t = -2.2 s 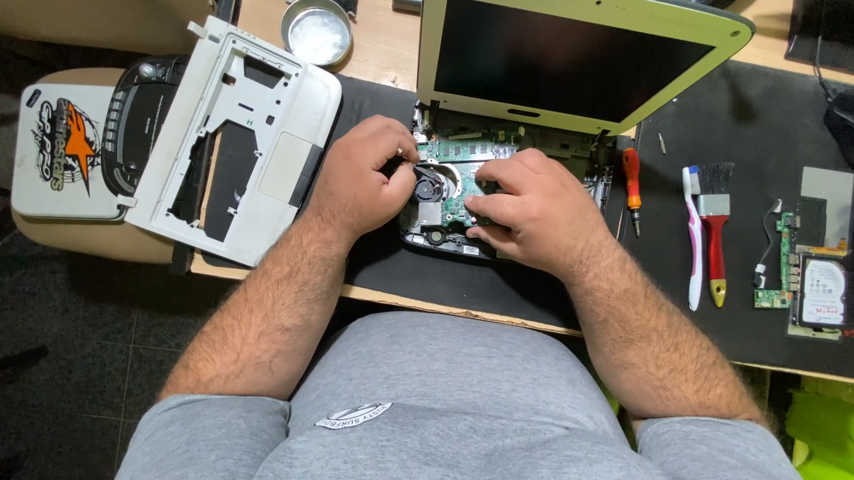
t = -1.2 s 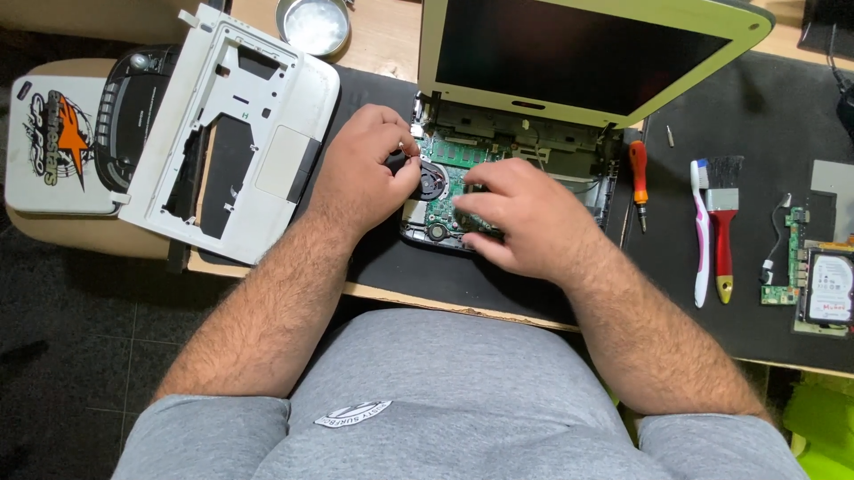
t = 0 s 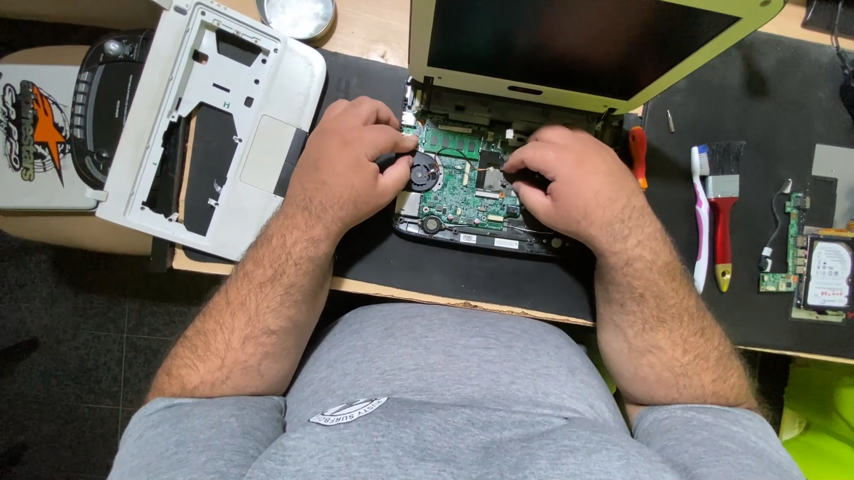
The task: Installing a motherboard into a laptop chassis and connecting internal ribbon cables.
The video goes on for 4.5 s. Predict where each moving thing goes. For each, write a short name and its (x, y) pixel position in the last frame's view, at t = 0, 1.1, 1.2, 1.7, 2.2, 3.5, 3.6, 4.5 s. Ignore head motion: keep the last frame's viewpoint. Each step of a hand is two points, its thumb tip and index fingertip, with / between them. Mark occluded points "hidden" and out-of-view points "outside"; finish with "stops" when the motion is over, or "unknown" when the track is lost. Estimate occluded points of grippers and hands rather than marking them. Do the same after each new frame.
left hand: (406, 156)/(411, 148) (431, 194)/(416, 149) (436, 204)/(432, 139) (430, 212)/(441, 152) (433, 200)/(441, 156) (449, 220)/(448, 226) (449, 217)/(445, 227) (445, 222)/(444, 229)
right hand: (516, 185)/(510, 171) (519, 220)/(516, 196) (519, 218)/(512, 194) (522, 221)/(525, 197) (527, 234)/(537, 227) (516, 239)/(511, 236) (515, 238)/(509, 236) (505, 245)/(517, 246)

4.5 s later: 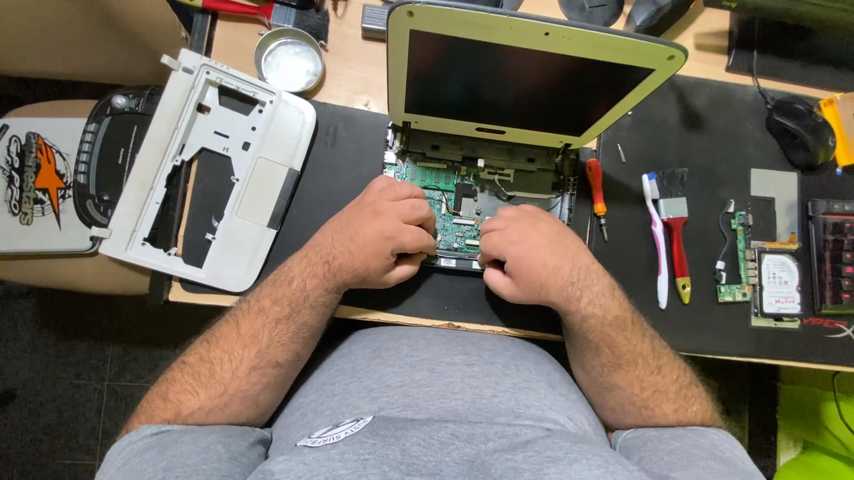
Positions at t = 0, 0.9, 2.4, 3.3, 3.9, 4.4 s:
right hand: (483, 268)/(494, 269) (483, 263)/(478, 260) (475, 263)/(479, 260) (450, 259)/(450, 254) stops

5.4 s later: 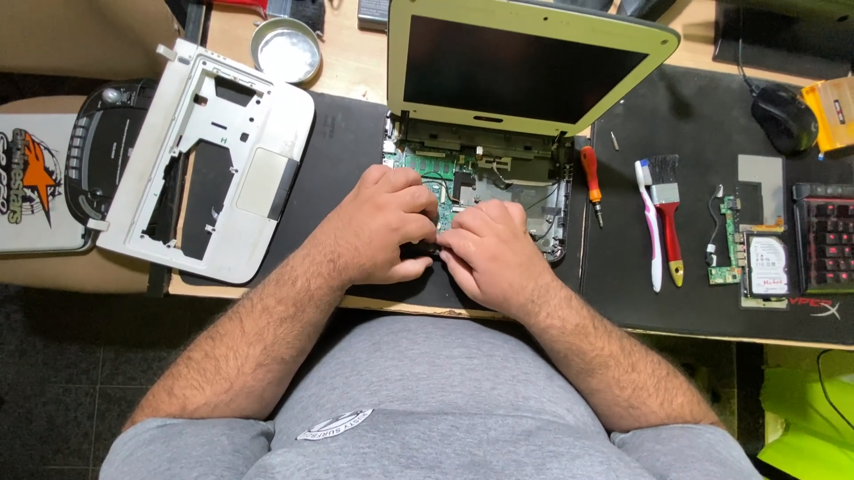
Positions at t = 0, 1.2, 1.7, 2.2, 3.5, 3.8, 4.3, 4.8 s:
left hand: (428, 259)/(423, 241) (412, 184)/(405, 168) (413, 187)/(405, 172) (448, 265)/(454, 242) (442, 259)/(438, 245) stops
right hand: (444, 253)/(446, 244) (607, 235)/(618, 219) (590, 241)/(593, 231) (492, 254)/(495, 247) (477, 255)/(486, 250) (480, 248)/(489, 251) (472, 248)/(476, 251) (466, 243)/(480, 249)

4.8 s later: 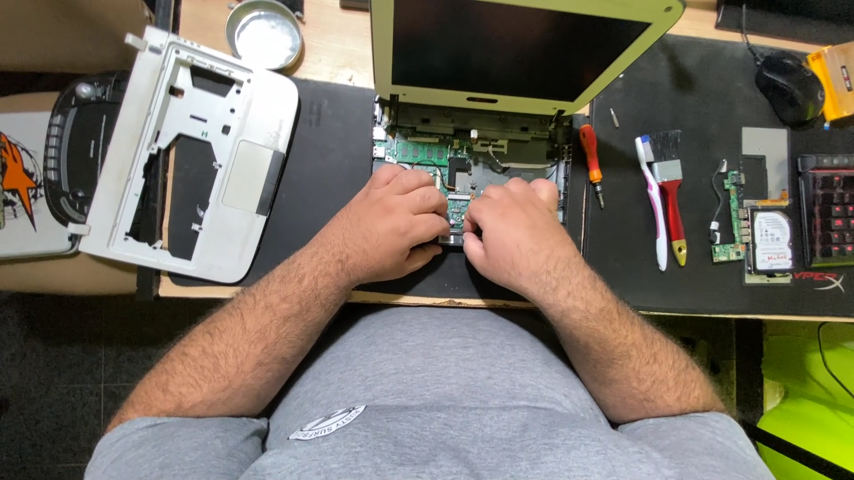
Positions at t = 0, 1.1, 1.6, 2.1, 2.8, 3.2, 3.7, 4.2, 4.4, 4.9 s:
red and orange screwdriver: (590, 159) (590, 159) (590, 159) (590, 159) (622, 126) (486, 132) (495, 151) (473, 159) (516, 137) (544, 113)
left hand: (437, 247)/(431, 232) (451, 242)/(445, 233) (461, 238)/(443, 242) (467, 239)/(458, 236) (347, 149)/(346, 113) (363, 152)/(359, 124) (378, 135)/(373, 113) (401, 131)/(400, 126) (352, 105)/(360, 96) (364, 107)/(356, 92)
right hand: (463, 231)/(478, 237) (471, 249)/(481, 235) (473, 250)/(483, 237) (623, 207)/(631, 179) (609, 154)/(645, 79) (475, 148)/(501, 113) (480, 160)/(505, 141) (459, 164)/(473, 148) (500, 145)/(532, 123) (540, 112)/(577, 89)

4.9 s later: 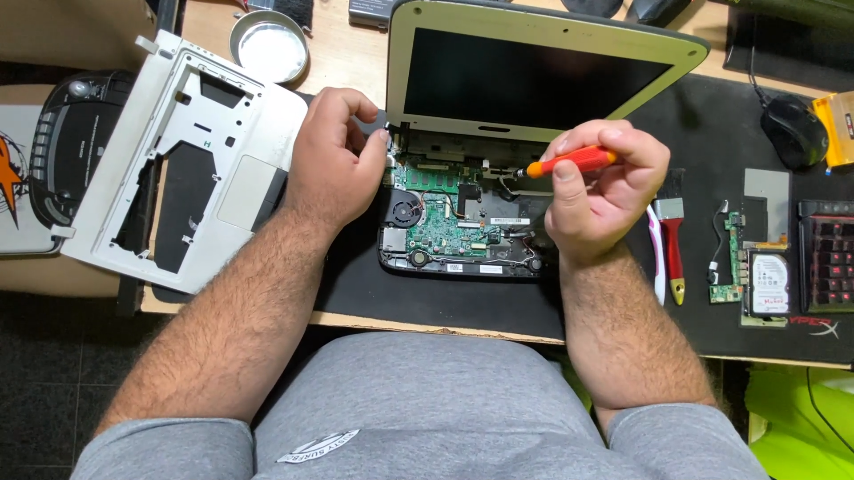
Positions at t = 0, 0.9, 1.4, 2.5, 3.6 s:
red and orange screwdriver: (567, 163) (850, 135) (684, 99) (617, 155) (570, 164)
left hand: (379, 134)/(371, 120) (383, 142)/(366, 133) (380, 141)/(362, 143) (489, 205)/(504, 164) (486, 182)/(489, 176)
right hand: (564, 162)/(604, 144) outside (678, 94)/(712, 79) (644, 145)/(669, 130) (598, 156)/(627, 140)

